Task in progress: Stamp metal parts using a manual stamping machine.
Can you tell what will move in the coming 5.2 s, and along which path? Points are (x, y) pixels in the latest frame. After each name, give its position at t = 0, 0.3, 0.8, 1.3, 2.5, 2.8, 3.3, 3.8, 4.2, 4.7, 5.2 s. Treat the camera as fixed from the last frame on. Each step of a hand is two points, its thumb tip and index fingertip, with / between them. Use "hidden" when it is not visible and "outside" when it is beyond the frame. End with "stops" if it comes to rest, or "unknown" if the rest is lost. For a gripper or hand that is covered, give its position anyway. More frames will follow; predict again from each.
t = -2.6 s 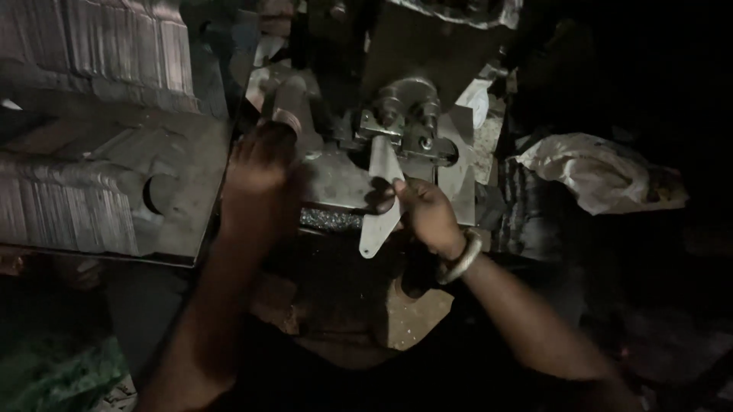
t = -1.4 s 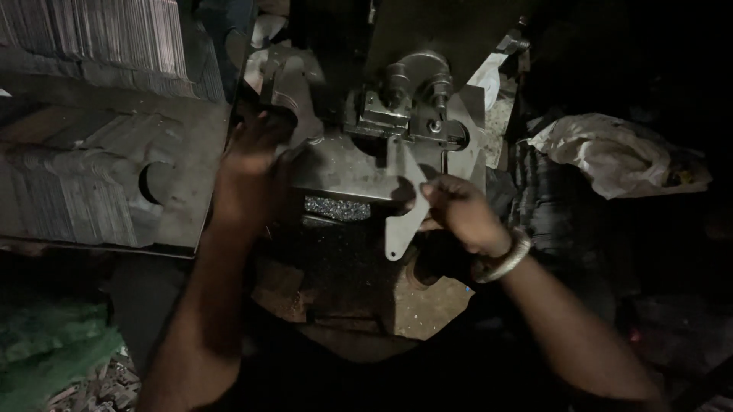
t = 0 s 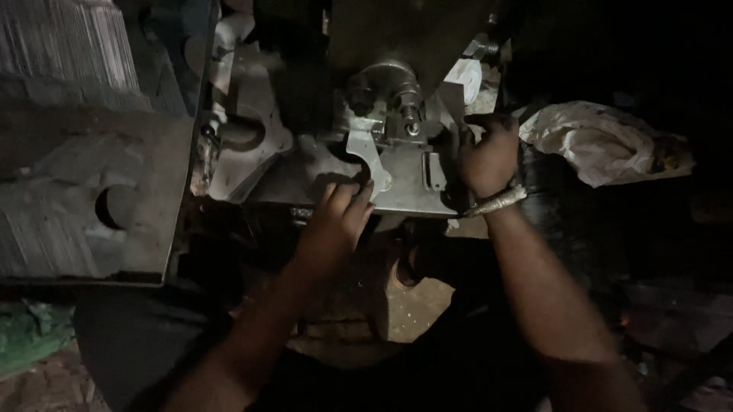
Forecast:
flat notched metal plate: (369, 166) (373, 164) (353, 191) (361, 173) (456, 124) (439, 127) (439, 127) (439, 127) (439, 127) (439, 127) hidden
flat notched metal plate: hidden hidden (258, 115) (267, 121) (370, 158) (374, 158) (355, 175) (364, 169) (368, 170) (411, 177) (453, 127)
flat notched metal plate: hidden hidden hidden hidden hidden hidden (261, 115) (261, 115) (268, 126) (367, 162) (374, 157)
left hand: (373, 212)/(372, 183) (374, 210)/(373, 185) (316, 182)/(296, 143) (262, 170)/(256, 135) (372, 203)/(372, 178) (374, 203)/(374, 177) (359, 203)/(349, 174) (249, 169)/(254, 132) (271, 167)/(273, 136) (363, 201)/(363, 181) (374, 208)/(375, 179)
right hand: (462, 130)/(470, 120) (415, 193)/(398, 162) (368, 196)/(373, 199) (378, 150)/(370, 168) (459, 123)/(465, 116) (445, 135)/(450, 125) (373, 200)/(363, 178) (373, 149)/(363, 166) (377, 148)/(365, 166) (431, 177)/(422, 175) (456, 126)/(464, 120)

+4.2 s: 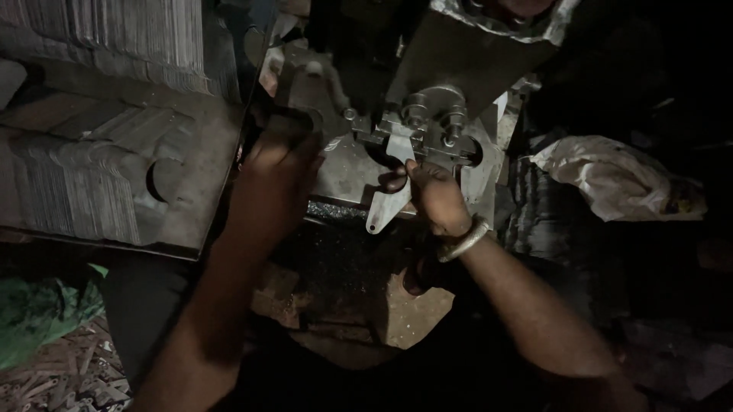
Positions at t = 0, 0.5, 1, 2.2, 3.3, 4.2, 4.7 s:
flat notched metal plate: (400, 181) (440, 192) (486, 148) (485, 156) hidden hidden hidden
flat notched metal plate: (318, 128) (404, 173) (412, 169) (399, 180) (490, 165) (495, 155) (495, 155)
flat notched metal plate: hidden (318, 119) (318, 119) (314, 121) (407, 170) (402, 164) (408, 189)
left hand: (314, 167)/(320, 138) (393, 210)/(395, 191) (403, 219)/(408, 190) (300, 169)/(302, 135) (403, 214)/(406, 186) (399, 213)/(401, 191) (322, 164)/(317, 130)
right hand: (410, 161)/(397, 176) (459, 195)/(450, 192) (489, 148)/(497, 144) (412, 161)/(398, 178) (500, 163)/(499, 165) (408, 205)/(399, 173) (422, 168)/(405, 186)

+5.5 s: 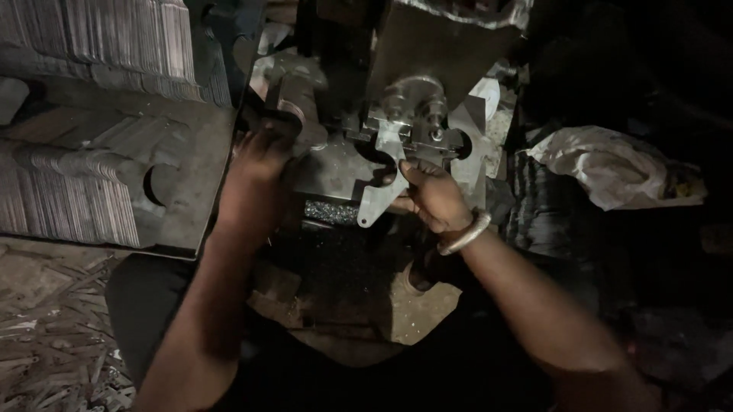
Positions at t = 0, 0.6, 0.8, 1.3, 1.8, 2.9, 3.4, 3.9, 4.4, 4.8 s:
flat notched metal plate: (389, 175) (478, 157) (483, 151) hidden hidden (493, 171) hidden hidden hidden hidden
flat notched metal plate: (306, 120) (356, 158) (400, 174) (377, 176) (362, 166) (398, 203) (484, 187) (488, 152) (487, 168) (487, 168)
flat notched metal plate: hidden (309, 122) (309, 122) (309, 122) (309, 122) (316, 141) (407, 183) (403, 188) (403, 180) (403, 208)
left hand: (282, 166)/(293, 140) (335, 184)/(342, 160) (381, 213)/(387, 193) (381, 219)/(386, 202) (377, 212)/(380, 190) (314, 211)/(321, 173) (405, 233)/(407, 206) (401, 234)/(403, 207) (402, 235)/(403, 214) (313, 186)/(307, 158)
right hand: (405, 162)/(392, 168) (489, 153)/(485, 160) (498, 147)/(494, 154) (428, 124)/(426, 124) unknown

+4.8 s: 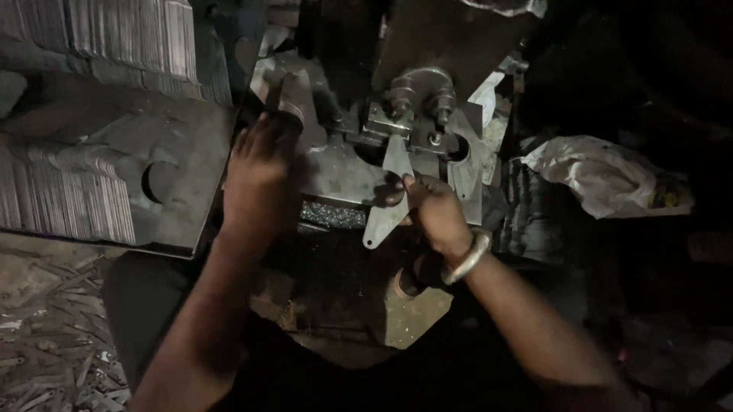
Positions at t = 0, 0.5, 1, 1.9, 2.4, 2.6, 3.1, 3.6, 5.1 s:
flat notched metal plate: (394, 192) (390, 181) (401, 203) (493, 155) (493, 155) (493, 155) (493, 155) (493, 155) hidden
flat notched metal plate: (305, 124) (308, 123) (391, 159) (398, 171) (381, 199) (389, 201) (376, 152) (388, 187) (479, 144)
flat notched metal plate: hidden hidden (328, 128) (328, 128) (328, 128) (328, 128) (328, 128) (315, 126) (407, 178)
left hand: (304, 164)/(299, 134) (291, 167)/(294, 132) (370, 219)/(377, 192) (390, 216)/(392, 194) (370, 239)/(361, 203) (206, 243)/(177, 267) (88, 226)/(68, 249) (279, 172)/(282, 140) (390, 219)/(396, 195)
right hand: (402, 178)/(395, 190) (401, 162)/(391, 174) (417, 176)/(415, 183) (442, 182)/(436, 163) (388, 216)/(380, 200) (387, 191)/(380, 201) (386, 143)/(378, 151) (400, 171)/(388, 179) (479, 144)/(483, 143)

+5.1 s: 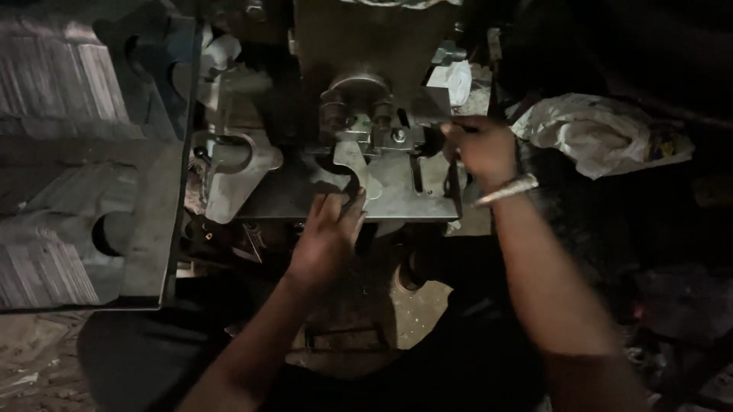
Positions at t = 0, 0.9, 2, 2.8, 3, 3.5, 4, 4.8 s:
flat notched metal plate: (441, 128) (451, 146) (451, 146) hidden hidden hidden hidden hidden
flat notched metal plate: (361, 177) (344, 198) (374, 214) (424, 143) (424, 143) (424, 143) (424, 143) hidden
flat notched metal plate: (259, 153) (259, 153) (362, 169) (352, 178) (351, 177) (343, 208) (351, 191) (448, 143)
flat notched metal plate: hidden hidden (253, 149) (253, 149) (253, 149) (253, 149) (247, 150) (356, 179)
left hand: (363, 220)/(364, 194) (307, 233)/(289, 206) (336, 233)/(345, 210) (352, 227)/(351, 197) (352, 228)/(350, 197) (304, 214)/(289, 173) (240, 197)/(236, 165) (362, 224)/(361, 198)
right hand: (445, 127)/(450, 125) (362, 218)/(353, 208) (390, 182)/(388, 184) (429, 141)/(431, 132) (384, 200)/(367, 174) (359, 209)/(355, 215) (362, 169)/(353, 184) (455, 138)/(458, 136)

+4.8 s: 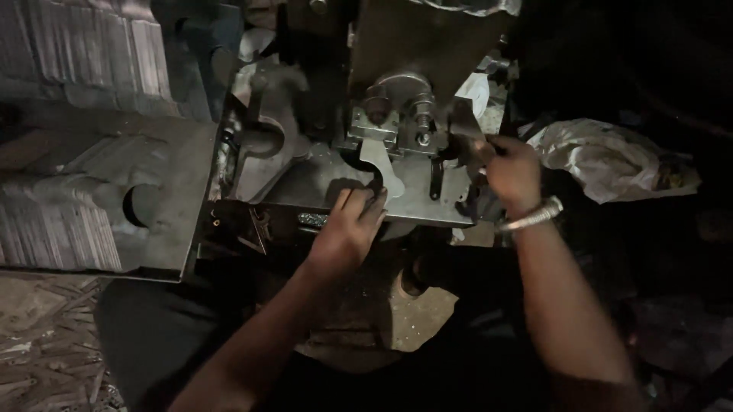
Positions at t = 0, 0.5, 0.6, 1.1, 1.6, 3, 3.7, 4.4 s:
flat notched metal plate: (384, 172) (388, 169) (386, 162) (382, 189) (377, 181) (463, 146) stops
flat notched metal plate: (289, 135) (289, 135) (289, 135) (289, 135) (289, 126) (375, 160) (381, 191) (380, 180)
left hand: (384, 217)/(386, 191) (385, 214)/(387, 189) (386, 215)/(387, 192) (286, 168)/(273, 145) (281, 169)/(279, 145) (377, 211)/(377, 185) (294, 172)/(284, 145) (293, 171)/(285, 146)
right hand: (479, 142)/(481, 140) (424, 185)/(414, 160) (401, 205)/(387, 173) (392, 172)/(380, 188) (389, 162)/(376, 172) (397, 198)/(389, 170) (391, 169)/(381, 188) (392, 160)/(380, 174)

